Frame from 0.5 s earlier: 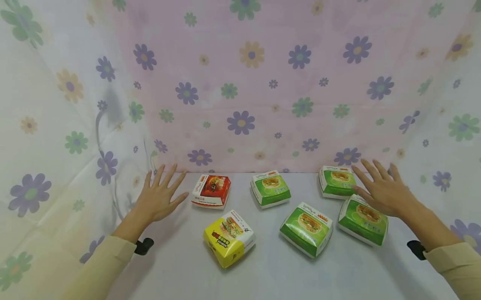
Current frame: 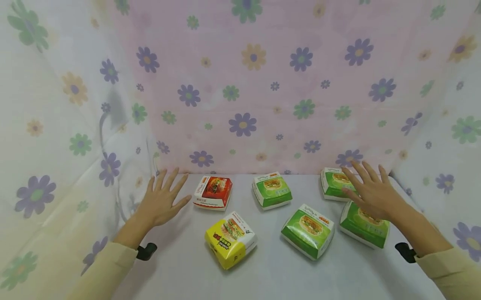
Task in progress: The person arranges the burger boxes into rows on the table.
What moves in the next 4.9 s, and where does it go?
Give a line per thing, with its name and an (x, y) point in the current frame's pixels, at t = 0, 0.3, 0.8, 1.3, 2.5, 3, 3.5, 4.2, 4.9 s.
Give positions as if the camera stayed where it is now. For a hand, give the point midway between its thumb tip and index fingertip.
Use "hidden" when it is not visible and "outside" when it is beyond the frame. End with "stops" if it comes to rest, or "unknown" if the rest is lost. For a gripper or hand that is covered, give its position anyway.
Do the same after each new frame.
left hand: (184, 185) (185, 183) (184, 184) (187, 183) (187, 176) (190, 179) (194, 186) (198, 191) (194, 183)
right hand: (337, 178) (328, 177) (307, 175) (287, 177) (241, 181) (228, 186) (221, 192) (219, 193) (226, 188)

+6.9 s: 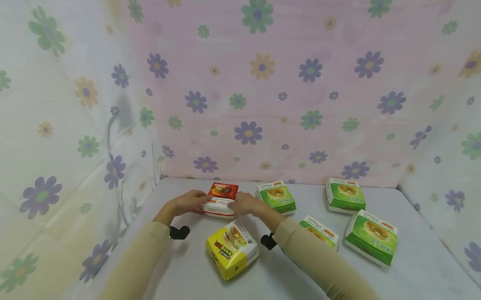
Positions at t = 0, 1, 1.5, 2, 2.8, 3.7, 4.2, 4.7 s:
red and white burger box: (222, 199) (225, 184) (227, 183) stops
left hand: (206, 199) (210, 186) (213, 182) (214, 185) (210, 184) (201, 198) (215, 226) (217, 236)
right hand: (226, 204) (229, 192) (231, 189) (232, 189) (232, 192) (235, 201) (236, 219) (233, 224)

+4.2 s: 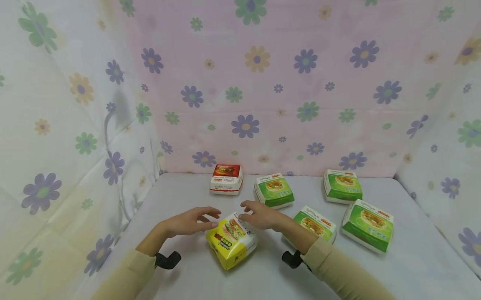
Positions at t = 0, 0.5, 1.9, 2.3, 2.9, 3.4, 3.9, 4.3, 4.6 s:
yellow and white burger box: (232, 240) (231, 240) (228, 235) (229, 232) (230, 232) (229, 228) stops
left hand: (214, 219) (217, 229) (212, 222) (215, 216) (210, 220) (211, 214) (210, 215) (212, 219) (213, 219)
right hand: (235, 212) (232, 217) (235, 216) (239, 225) (237, 214) (240, 224) (242, 223) (243, 231) (241, 230)

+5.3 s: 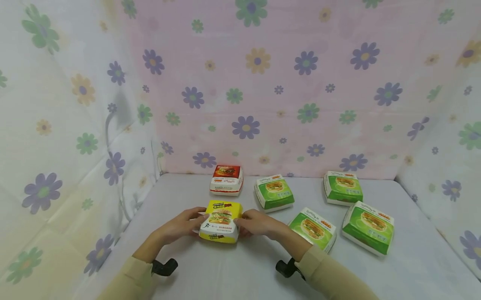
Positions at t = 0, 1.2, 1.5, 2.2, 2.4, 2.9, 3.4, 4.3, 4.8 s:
left hand: (204, 213) (194, 208) (199, 206) (230, 195) (238, 189) (252, 186) (256, 192) (257, 193) (254, 187)
right hand: (231, 224) (235, 222) (242, 219) (276, 205) (285, 198) (292, 182) (285, 177) (280, 185) (286, 191)

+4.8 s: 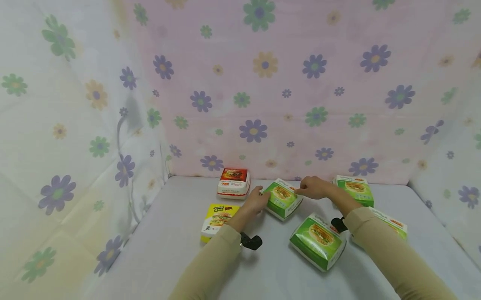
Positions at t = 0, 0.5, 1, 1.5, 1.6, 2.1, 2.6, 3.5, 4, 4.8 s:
green and white burger box: (283, 198) (283, 198) (282, 198) (283, 198) (282, 198) (280, 196) (281, 196) (282, 194) (282, 194) (279, 185)
left hand: (261, 190) (264, 195) (264, 189) (264, 199) (263, 200) (259, 195) (268, 205) (267, 200) (267, 198) (263, 186)
right hand: (293, 194) (290, 194) (294, 205) (290, 184) (290, 186) (294, 193) (290, 190) (293, 195) (290, 201) (285, 192)

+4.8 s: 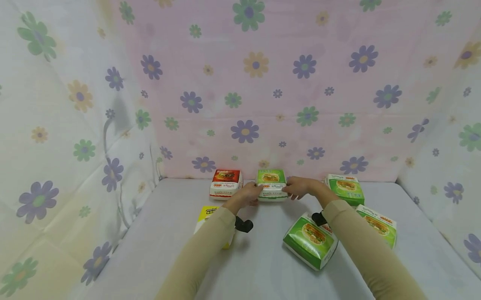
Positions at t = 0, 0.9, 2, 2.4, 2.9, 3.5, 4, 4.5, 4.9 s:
left hand: (256, 187) (252, 180) (288, 230) (290, 232) (283, 223) (283, 233) (281, 233) (280, 232) (279, 229)
right hand: (278, 192) (288, 189) (310, 222) (311, 222) (314, 233) (304, 218) (311, 228) (306, 223) (306, 230)

